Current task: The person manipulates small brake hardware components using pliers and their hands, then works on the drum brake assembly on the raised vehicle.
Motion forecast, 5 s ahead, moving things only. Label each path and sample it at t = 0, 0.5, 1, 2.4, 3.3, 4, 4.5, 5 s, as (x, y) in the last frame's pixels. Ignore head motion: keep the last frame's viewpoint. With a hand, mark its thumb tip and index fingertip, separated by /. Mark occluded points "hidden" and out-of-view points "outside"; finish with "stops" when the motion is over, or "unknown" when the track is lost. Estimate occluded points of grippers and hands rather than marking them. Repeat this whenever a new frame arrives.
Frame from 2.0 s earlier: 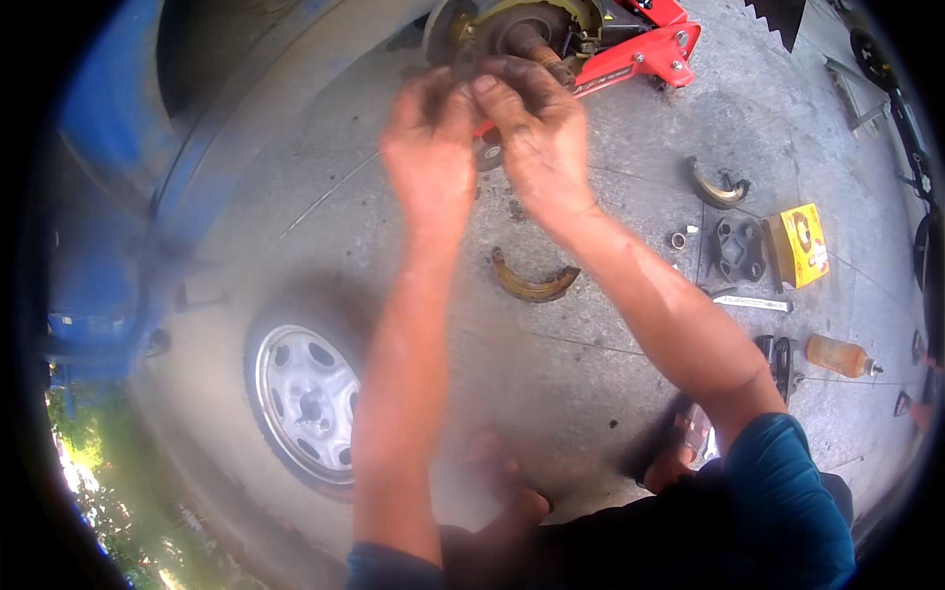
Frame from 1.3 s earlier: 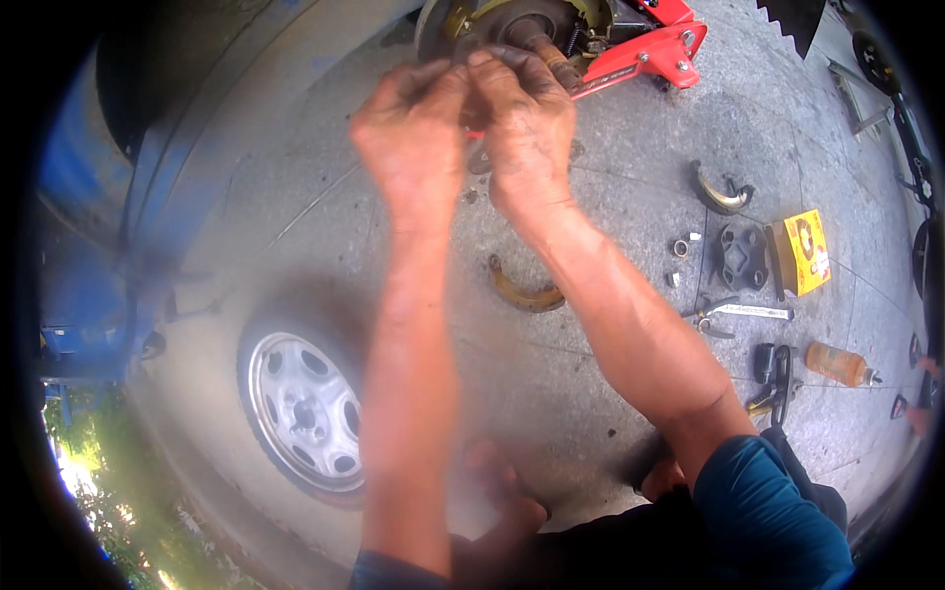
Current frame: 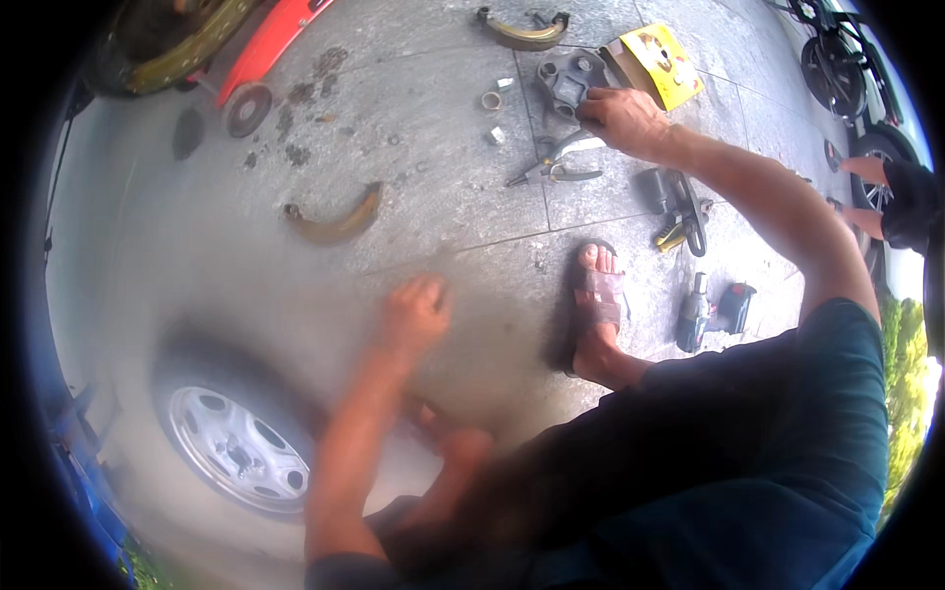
green-handled long-nose pliers: (549, 165) (543, 175) (462, 224) (437, 242) (425, 244) stops
yellow-handled pliers: (679, 232) (679, 232) (679, 232) (679, 232) (681, 228) (672, 265) (667, 254) (623, 106)
left hand: (447, 293)/(440, 275) (474, 273)/(469, 265) (501, 283)/(451, 229) (428, 288)/(414, 238) (581, 289)/(580, 270) (637, 274)/(633, 254) (608, 301)/(606, 250) (651, 192)/(618, 126)
right hand: (587, 120)/(588, 120) (548, 184)/(550, 157) (429, 215)/(448, 209) (712, 145)/(706, 134) (708, 209)/(706, 208) (689, 233)/(690, 232) (684, 229)/(685, 232) (639, 59)/(636, 50)

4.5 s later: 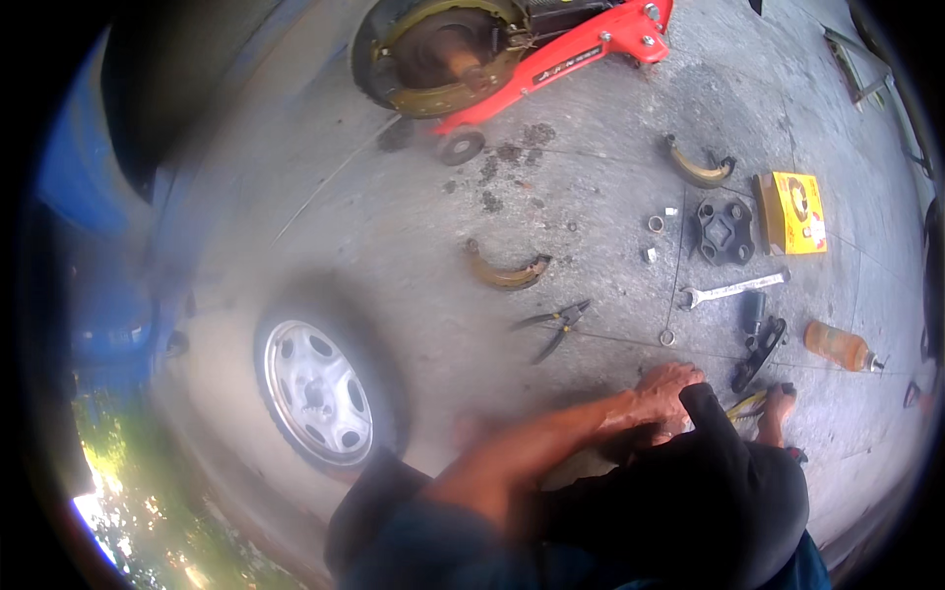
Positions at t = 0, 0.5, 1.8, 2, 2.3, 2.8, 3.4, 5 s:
yellow-handled pliers: (753, 401) (750, 266) (567, 180) (571, 180) (583, 181) (591, 179) (583, 188) (597, 368)
left hand: (683, 422)/(701, 378) (748, 344)/(741, 283) (512, 228)/(524, 185) (513, 226)/(525, 181) (523, 229)/(529, 184) (531, 225)/(532, 183) (527, 227)/(525, 186) (548, 342)/(546, 323)
right hand: (777, 383)/(777, 386) (771, 234)/(772, 224) (701, 139)/(683, 141) (696, 141)/(677, 139) (696, 141)/(679, 139) (698, 134)/(677, 131) (688, 135)/(671, 130) (631, 202)/(627, 201)

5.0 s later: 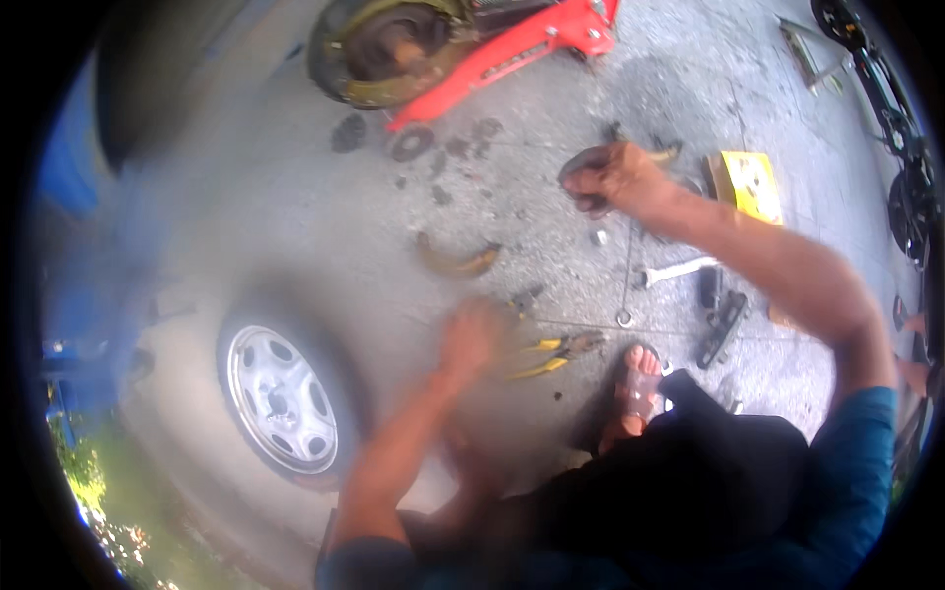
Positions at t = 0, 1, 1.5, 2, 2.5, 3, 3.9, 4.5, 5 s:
green-handled long-nose pliers: (517, 304) (416, 234) (404, 215) (396, 215) (396, 213) (397, 214) (394, 216) (387, 216) (371, 193)
small metal brake clip: hidden (415, 134) (405, 134) (408, 132) (406, 135) (406, 141) (404, 141) (399, 144) (380, 118)
left hand: (504, 330)/(500, 311) (443, 336)/(447, 237) (422, 318)/(441, 230) (403, 309)/(422, 238) (409, 305)/(422, 235) (404, 308)/(422, 234) (399, 306)/(422, 228) (398, 309)/(415, 229) (401, 284)/(401, 204)
right hand: (574, 177)/(571, 178) (426, 123)/(431, 118) (414, 129)/(416, 122) (417, 129)/(418, 122) (421, 130)/(416, 124) (418, 139)/(416, 132) (415, 141)/(412, 134) (410, 145)/(407, 137) (393, 116)/(391, 113)

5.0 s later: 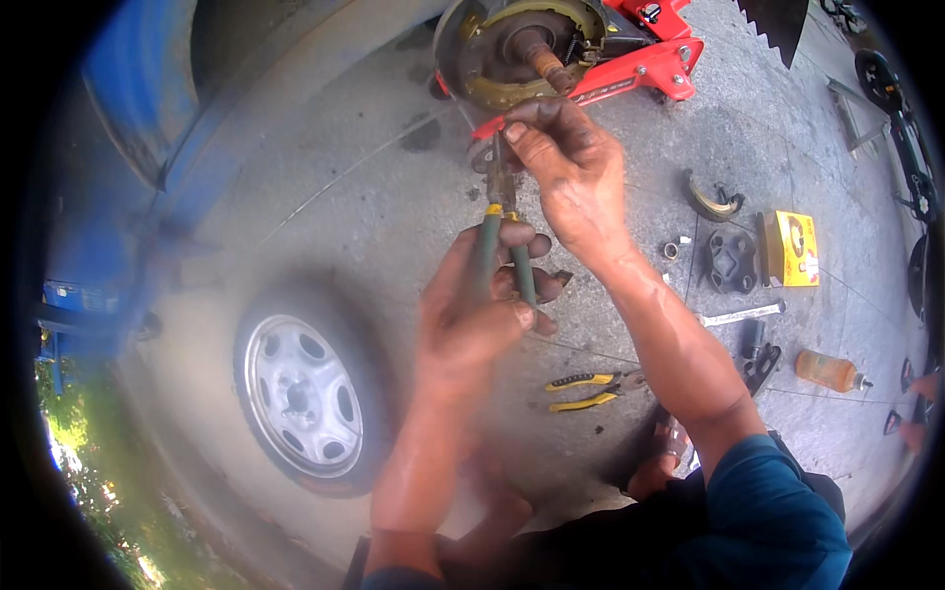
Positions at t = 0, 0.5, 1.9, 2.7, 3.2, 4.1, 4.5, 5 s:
green-handled long-nose pliers: (501, 206) hidden (537, 227) (537, 232) (525, 234) (476, 158) (490, 167) (498, 183)
small metal brake clip: (502, 130) hidden (536, 154) (541, 157) (530, 161) (475, 83) (490, 91) (494, 103)
left hand: (532, 309)/(517, 225) (551, 319)/(526, 236) (558, 322)/(561, 259) (559, 323)/(554, 282) (547, 325)/(545, 281) (514, 250)/(498, 180) (526, 269)/(510, 192) (528, 270)/(511, 208)
right hand: (518, 130)/(514, 127) (525, 144)/(524, 141) (546, 155)/(546, 147) (553, 163)/(550, 154) (543, 164)/(540, 157) (492, 80)/(484, 76) (506, 93)/(500, 88) (506, 108)/(500, 99)

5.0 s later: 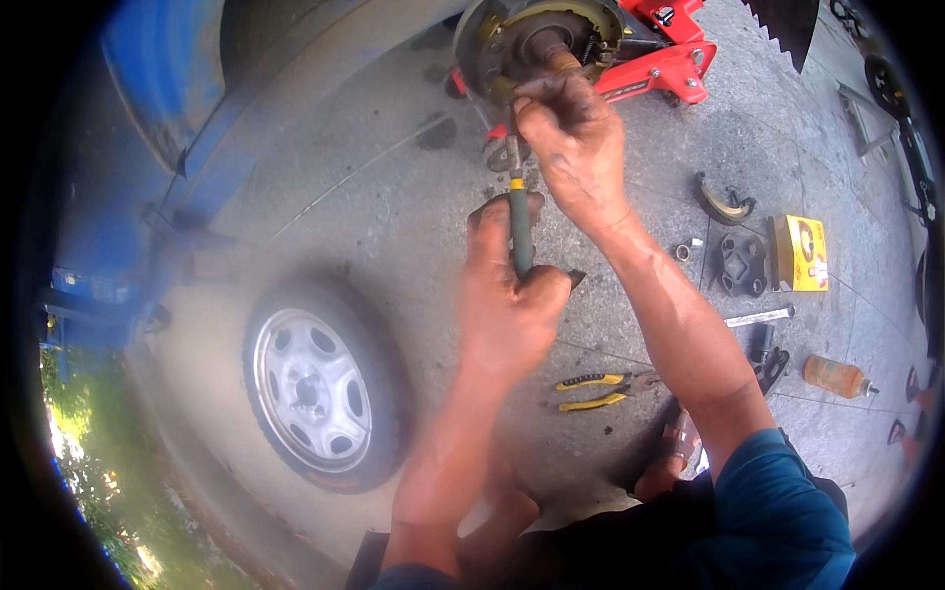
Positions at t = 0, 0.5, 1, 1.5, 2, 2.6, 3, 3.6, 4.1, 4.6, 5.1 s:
green-handled long-nose pliers: (517, 180) (515, 187) (521, 189) (518, 191) (514, 194) (517, 196) (516, 196) (515, 197) (513, 199) stops
small metal brake clip: (514, 102) (513, 109) (520, 109) (520, 112) (518, 113) stops
left hand: (545, 267)/(529, 205) (540, 271)/(526, 205) (539, 273)/(530, 205) (538, 275)/(530, 209) (534, 271)/(521, 209) (535, 271)/(530, 211) (535, 275)/(529, 213) (531, 274)/(526, 213) (533, 286)/(520, 215) stops
right hand: (525, 107)/(519, 98) (526, 113)/(521, 104) (537, 118)/(528, 109) (536, 119)/(527, 105) (533, 120)/(525, 111) stops

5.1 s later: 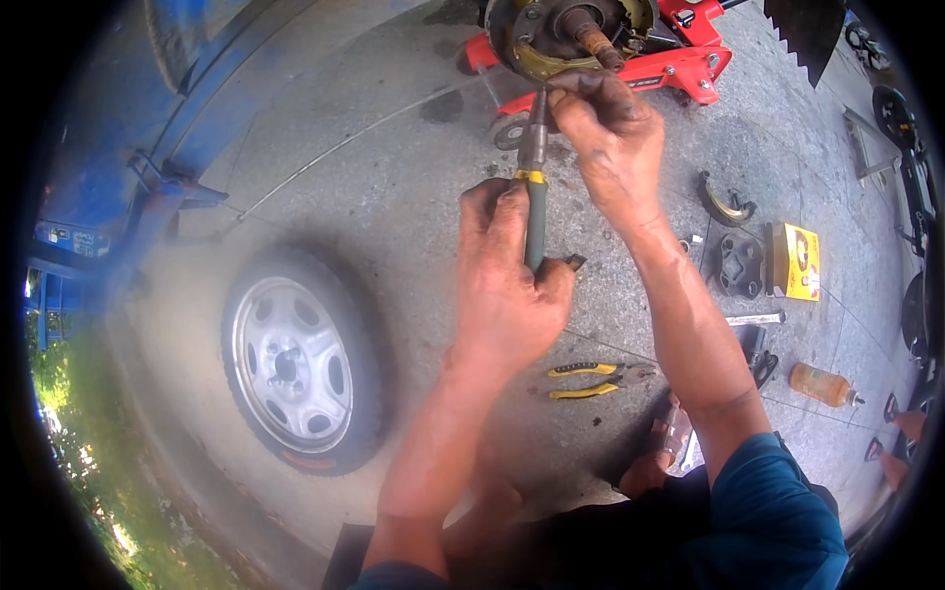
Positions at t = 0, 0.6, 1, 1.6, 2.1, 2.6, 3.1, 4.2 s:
green-handled long-nose pliers: (532, 173) (528, 147) (522, 114) (550, 157) (569, 213) (578, 228) (581, 247) (573, 246)
small metal brake clip: (546, 90) (539, 74) (533, 41) (556, 86) (591, 140) (607, 153) (599, 175) (596, 181)
left hand: (547, 256)/(540, 188) (541, 238)/(535, 165) (536, 206)/(536, 135) (512, 252)/(564, 197) (559, 296)/(558, 267) (564, 301)/(568, 279) (560, 265)/(555, 265) (583, 318)/(578, 244)
right hand: (563, 98)/(553, 87) (552, 76)/(541, 68) (551, 43)/(541, 40) (577, 89)/(569, 85) (602, 135)/(607, 123) (619, 156)/(625, 146) (612, 176)/(610, 171) (604, 183)/(604, 176)

